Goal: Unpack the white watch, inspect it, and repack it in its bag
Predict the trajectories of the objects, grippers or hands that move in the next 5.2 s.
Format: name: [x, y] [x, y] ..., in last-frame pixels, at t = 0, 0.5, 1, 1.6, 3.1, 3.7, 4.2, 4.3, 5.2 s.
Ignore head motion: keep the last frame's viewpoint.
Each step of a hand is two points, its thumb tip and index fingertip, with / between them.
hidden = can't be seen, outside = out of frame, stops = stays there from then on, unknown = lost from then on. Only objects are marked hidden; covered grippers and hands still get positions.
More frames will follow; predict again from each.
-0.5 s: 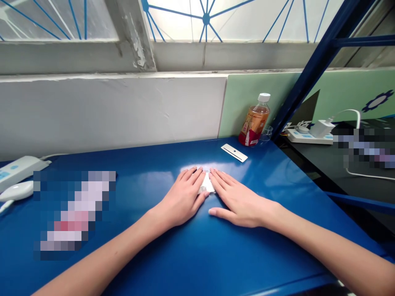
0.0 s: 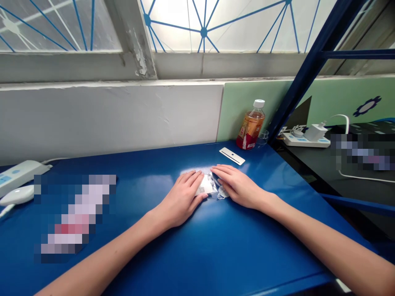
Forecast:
left hand: [208, 195]/[207, 177] [197, 192]/[203, 167] [208, 203]/[207, 169] [215, 210]/[210, 177] [213, 214]/[207, 177] [204, 203]/[206, 172] [203, 200]/[201, 174] stops
right hand: [220, 182]/[210, 173] [226, 176]/[219, 175] [220, 170]/[217, 171] [217, 207]/[207, 177] unknown

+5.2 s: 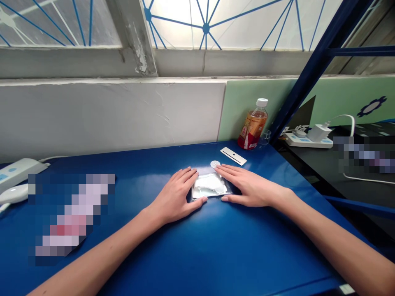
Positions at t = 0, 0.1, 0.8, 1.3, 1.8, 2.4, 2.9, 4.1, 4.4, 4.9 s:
right hand: [224, 202]/[214, 171] [225, 198]/[214, 173] [223, 175]/[218, 171] [222, 201]/[214, 173] [229, 206]/[219, 170] [222, 205]/[215, 174] [221, 186]/[211, 172] [224, 186]/[217, 179] [223, 187]/[215, 179] [217, 191]/[211, 181]

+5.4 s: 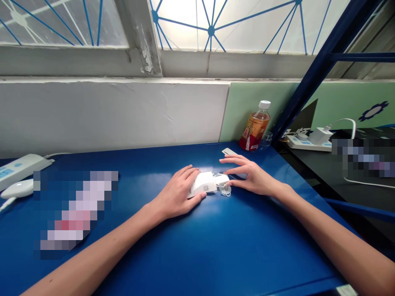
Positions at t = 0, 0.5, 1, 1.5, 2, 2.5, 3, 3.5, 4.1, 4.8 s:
white wristwatch: [222, 180] [224, 180] [235, 172] [235, 165] [221, 154] [210, 150] [212, 151] [209, 161] stops
left hand: [205, 194]/[203, 174] [205, 195]/[204, 174] [206, 194]/[202, 175] [207, 196]/[202, 174] [209, 187]/[208, 168] [212, 196]/[205, 173] [223, 163]/[227, 174] [217, 166]/[224, 183] [214, 169]/[229, 178] [213, 169]/[228, 178]
right hand: [227, 184]/[222, 178] [224, 190]/[217, 178] [233, 176]/[232, 173] [234, 162]/[225, 167] [215, 137]/[207, 138] [204, 131]/[195, 132] [209, 125]/[197, 123] [203, 138]/[188, 147] [206, 134]/[188, 146] [211, 131]/[188, 146]

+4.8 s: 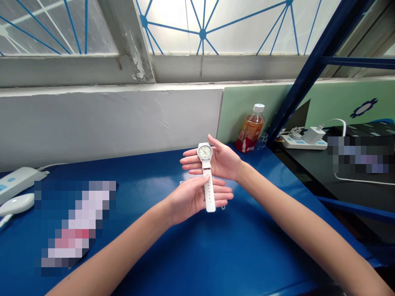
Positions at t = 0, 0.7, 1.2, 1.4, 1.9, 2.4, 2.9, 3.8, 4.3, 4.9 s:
white wristwatch: [207, 168] [207, 168] [207, 168] [206, 168] [205, 166] [208, 171] [208, 170] [208, 170] [207, 170] [225, 160]
left hand: [211, 176]/[226, 185] [210, 176]/[225, 184] [211, 175]/[226, 184] [210, 175]/[224, 183] [210, 170]/[219, 175] [217, 179]/[229, 185] [216, 181]/[229, 184] [214, 182]/[230, 185] [214, 182]/[228, 184] [195, 171]/[212, 179]
right hand: [208, 138]/[185, 155] [207, 138]/[185, 155] [207, 140]/[185, 155] [206, 141]/[185, 153] [203, 142]/[198, 146] [200, 152]/[186, 152] [201, 146]/[186, 152] [208, 137]/[185, 153] [206, 140]/[185, 152] [230, 140]/[230, 143]

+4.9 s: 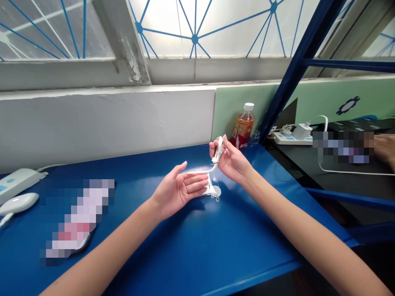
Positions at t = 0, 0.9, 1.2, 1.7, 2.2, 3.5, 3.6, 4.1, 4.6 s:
white wristwatch: [217, 155] [204, 177] [202, 175] [201, 172] [210, 179] [213, 181] [212, 181] [209, 181] hidden
clear plastic bag with white card insert: [206, 187] [206, 187] [206, 187] [206, 187] [202, 189] [199, 183] stops
left hand: [189, 166]/[205, 174] [211, 189]/[216, 191] [209, 187]/[216, 193] [202, 184]/[210, 188] [197, 191]/[204, 180] [198, 191]/[199, 180] stops
right hand: [221, 136]/[221, 139] [201, 163]/[195, 166] [214, 150]/[194, 161] [218, 148]/[196, 159] [207, 179]/[205, 179] [215, 184]/[210, 182] [214, 185]/[208, 183] [213, 182]/[211, 182] [218, 185]/[205, 171]

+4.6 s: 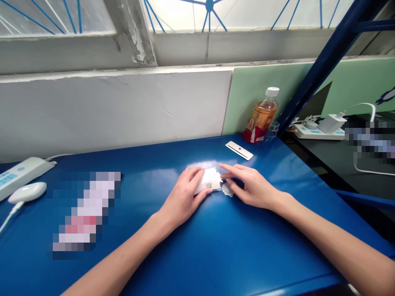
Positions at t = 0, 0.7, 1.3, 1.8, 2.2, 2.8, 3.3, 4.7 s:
clear plastic bag with white card insert: [212, 180] [213, 181] [212, 182] [210, 183] [210, 184] [211, 184] [213, 181] [214, 189]
left hand: [210, 189]/[211, 174] [210, 192]/[209, 172] [211, 192]/[209, 172] [210, 192]/[209, 173] [212, 194]/[209, 173] [212, 195]/[210, 175] [210, 191]/[208, 169] [212, 205]/[209, 170]
right hand: [232, 182]/[217, 165] [231, 173]/[223, 166] [224, 187]/[214, 177] [221, 193]/[212, 178] [220, 188]/[211, 179] [233, 176]/[215, 170] [230, 173]/[221, 174] [220, 207]/[213, 170]

